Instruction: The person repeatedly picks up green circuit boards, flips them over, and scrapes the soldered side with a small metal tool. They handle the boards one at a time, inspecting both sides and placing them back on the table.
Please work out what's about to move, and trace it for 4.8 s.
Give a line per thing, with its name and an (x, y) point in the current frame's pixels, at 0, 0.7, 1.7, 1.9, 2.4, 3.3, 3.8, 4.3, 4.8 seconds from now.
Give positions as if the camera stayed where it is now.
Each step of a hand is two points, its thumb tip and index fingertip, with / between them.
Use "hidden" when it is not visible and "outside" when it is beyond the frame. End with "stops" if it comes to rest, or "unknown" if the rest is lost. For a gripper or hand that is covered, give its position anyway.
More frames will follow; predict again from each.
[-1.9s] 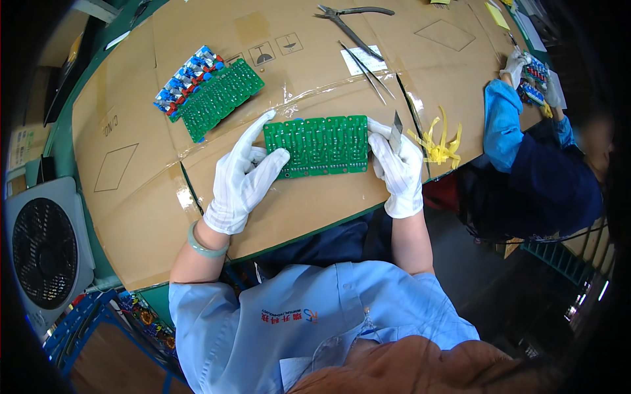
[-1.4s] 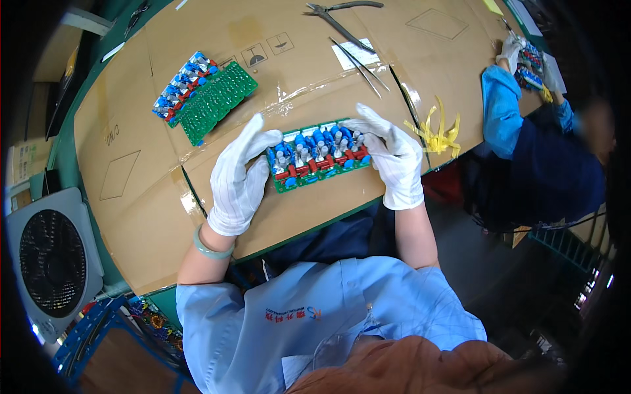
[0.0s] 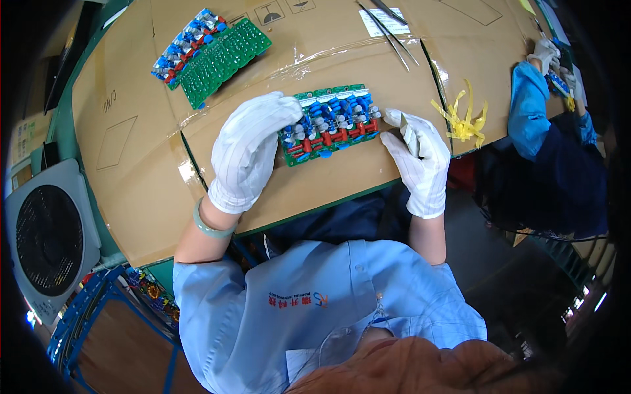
small metal scraper blade: (409, 136) (398, 134) (400, 136) (410, 134) (426, 138) (410, 132) (412, 132) (410, 133) (407, 132)
left hand: (281, 126)/(295, 111) (266, 116)/(279, 94) (268, 119)/(280, 94) (267, 119)/(281, 93) (275, 118)/(286, 98) (293, 152)/(292, 139) (295, 152)/(293, 138) (292, 152)/(295, 142) (293, 150)/(297, 144)
right hand: (386, 139)/(396, 118) (378, 139)/(386, 117) (382, 139)/(390, 120) (384, 137)/(394, 114) (400, 133)/(398, 113) (386, 134)/(395, 115) stops

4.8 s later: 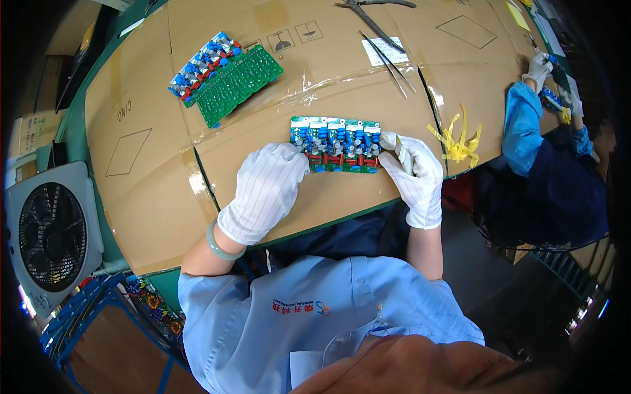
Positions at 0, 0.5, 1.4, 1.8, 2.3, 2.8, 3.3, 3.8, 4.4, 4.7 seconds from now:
green circuit board with blue and red components: (335, 144) (335, 144) (339, 145) (337, 147) (332, 147) (335, 145) (351, 151) (336, 147) stops
small metal scraper blade: (404, 156) (401, 155) (383, 154) (378, 149) (371, 147) (375, 148) stops
left hand: (299, 171)/(303, 166) (297, 172)/(301, 169) (304, 175)/(307, 147) (310, 175)/(297, 115) (300, 171)/(298, 120) (286, 173)/(299, 125) unknown
right hand: (382, 158)/(392, 138) (378, 159)/(390, 141) (374, 160)/(379, 145) (374, 157)/(370, 142) (370, 156)/(368, 139) (371, 158)/(372, 139) (374, 159)/(374, 141) (377, 157)/(374, 141) stops

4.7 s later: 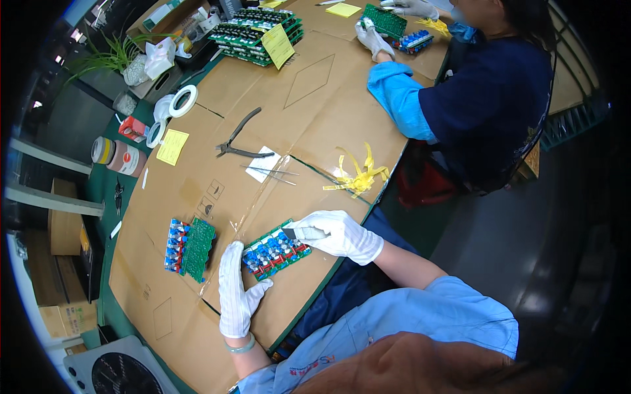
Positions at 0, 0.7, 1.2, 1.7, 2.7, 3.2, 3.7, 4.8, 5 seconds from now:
green circuit board with blue and red components: (275, 250) (273, 251) (262, 246) (276, 245) (277, 246) (276, 247) stops
small metal scraper blade: (303, 233) (289, 228) (297, 220) (313, 208) (322, 208) (321, 211) (307, 220) stops
left hand: (269, 283)/(241, 248) (250, 275)/(235, 245) (240, 265)/(231, 244) (243, 262)/(245, 253) (247, 266)/(245, 250) (245, 264)/(244, 254) (239, 267)/(241, 261) (239, 266)/(250, 269) (239, 268)/(250, 270)
right hand: (304, 241)/(294, 227) (296, 242)/(291, 227) (295, 233)/(282, 217) (303, 225)/(300, 209) (308, 226)/(301, 210) (306, 229)/(301, 212) (301, 234)/(299, 217) (296, 232)/(295, 215) (296, 231)/(296, 215)

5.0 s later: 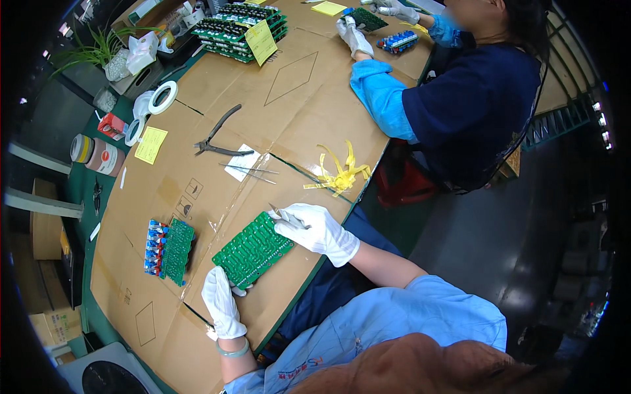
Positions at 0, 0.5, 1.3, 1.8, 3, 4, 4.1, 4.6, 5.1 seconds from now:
green circuit board with blue and red components: (252, 250) (253, 251) (262, 245) (263, 242) stops
small metal scraper blade: (287, 217) (286, 216) (304, 202) (304, 199) (307, 195) (308, 196) stops
left hand: (219, 270)/(231, 272) (219, 270)/(230, 270) (229, 264)/(237, 260) (233, 263)/(237, 257) (231, 264)/(236, 253) (234, 265)/(235, 254) stops
right hand: (277, 231)/(277, 215) (277, 231)/(277, 215) (290, 220)/(285, 209) (291, 218)/(285, 205) (293, 213)/(285, 199) stops

